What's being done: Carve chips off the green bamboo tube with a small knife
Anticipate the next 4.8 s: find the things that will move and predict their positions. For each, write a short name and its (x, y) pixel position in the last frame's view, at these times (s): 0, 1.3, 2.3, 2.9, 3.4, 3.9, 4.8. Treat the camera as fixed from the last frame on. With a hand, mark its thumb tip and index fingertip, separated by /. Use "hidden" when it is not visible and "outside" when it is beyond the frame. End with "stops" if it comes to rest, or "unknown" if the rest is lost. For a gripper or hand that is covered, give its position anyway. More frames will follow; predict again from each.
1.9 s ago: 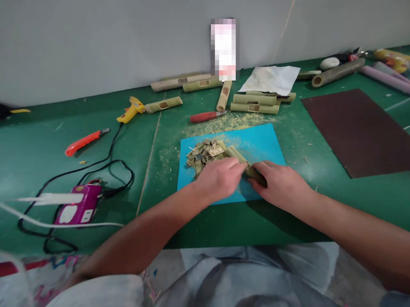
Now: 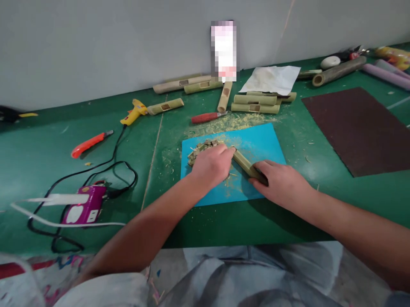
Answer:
small knife: (234, 150) (246, 164) (244, 164) (236, 156) (233, 156) (250, 171) (240, 161)
left hand: (236, 159)/(236, 157) (241, 169)/(243, 165) (241, 169)/(240, 170) (236, 164)/(237, 161) (232, 161)/(234, 157) (244, 176)/(247, 173) (236, 166)/(238, 161)

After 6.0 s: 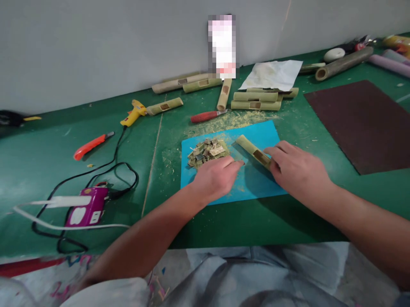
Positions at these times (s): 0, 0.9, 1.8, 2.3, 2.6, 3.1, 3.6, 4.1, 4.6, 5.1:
green bamboo tube: (258, 154) (251, 168) stops
small knife: (242, 164) (233, 149) (246, 160) (236, 151) (239, 153) (235, 149) (236, 147) (238, 149) (246, 159) (244, 156)
left hand: (238, 168)/(241, 164) (229, 154)/(233, 148) (239, 161)/(242, 158) (236, 159)/(238, 155) (237, 160)/(239, 156) (236, 158)/(238, 154) (235, 156)/(237, 151) (237, 157)/(239, 153) (240, 160)/(243, 155) (238, 158)/(240, 152)
right hand: (274, 159)/(267, 158) (259, 181)/(255, 169) (256, 183)/(254, 172) (256, 182)/(253, 171) (256, 182)/(253, 171) (258, 180)/(253, 170) (258, 179)/(254, 169) (258, 179)/(255, 171) stops

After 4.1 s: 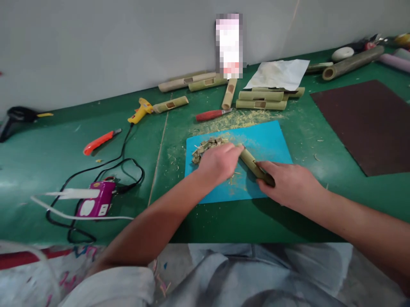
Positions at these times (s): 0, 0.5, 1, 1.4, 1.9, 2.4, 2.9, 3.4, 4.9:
small knife: (242, 148) (250, 158) (247, 155) (240, 145) stops

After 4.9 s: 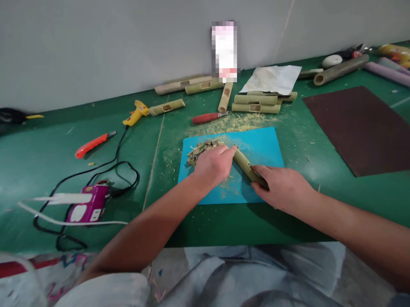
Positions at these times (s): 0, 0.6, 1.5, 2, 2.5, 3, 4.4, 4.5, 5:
small knife: (236, 148) (237, 150) (237, 151) (236, 148) (239, 151) (243, 158) (236, 148) (240, 156) (241, 156)

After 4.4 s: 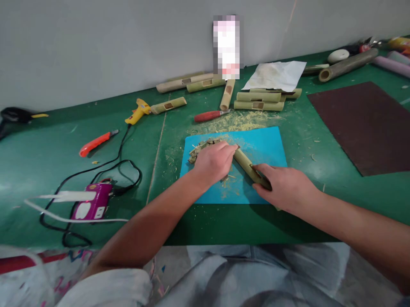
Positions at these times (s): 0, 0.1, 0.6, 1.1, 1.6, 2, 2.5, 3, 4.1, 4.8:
small knife: (237, 148) (242, 155) (243, 155) (239, 151) (238, 148) (242, 156) (238, 151) (235, 146) (237, 148) (244, 159)

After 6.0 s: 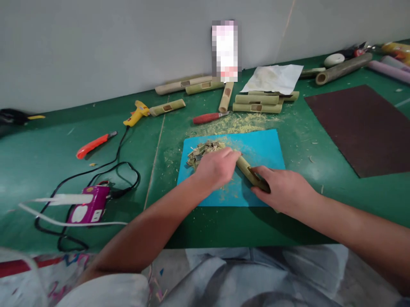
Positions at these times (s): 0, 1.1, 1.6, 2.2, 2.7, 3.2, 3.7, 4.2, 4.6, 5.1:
small knife: (239, 153) (243, 158) (244, 160) (244, 160) (240, 156) (236, 149) (239, 155) (244, 159) (234, 149) (239, 155)

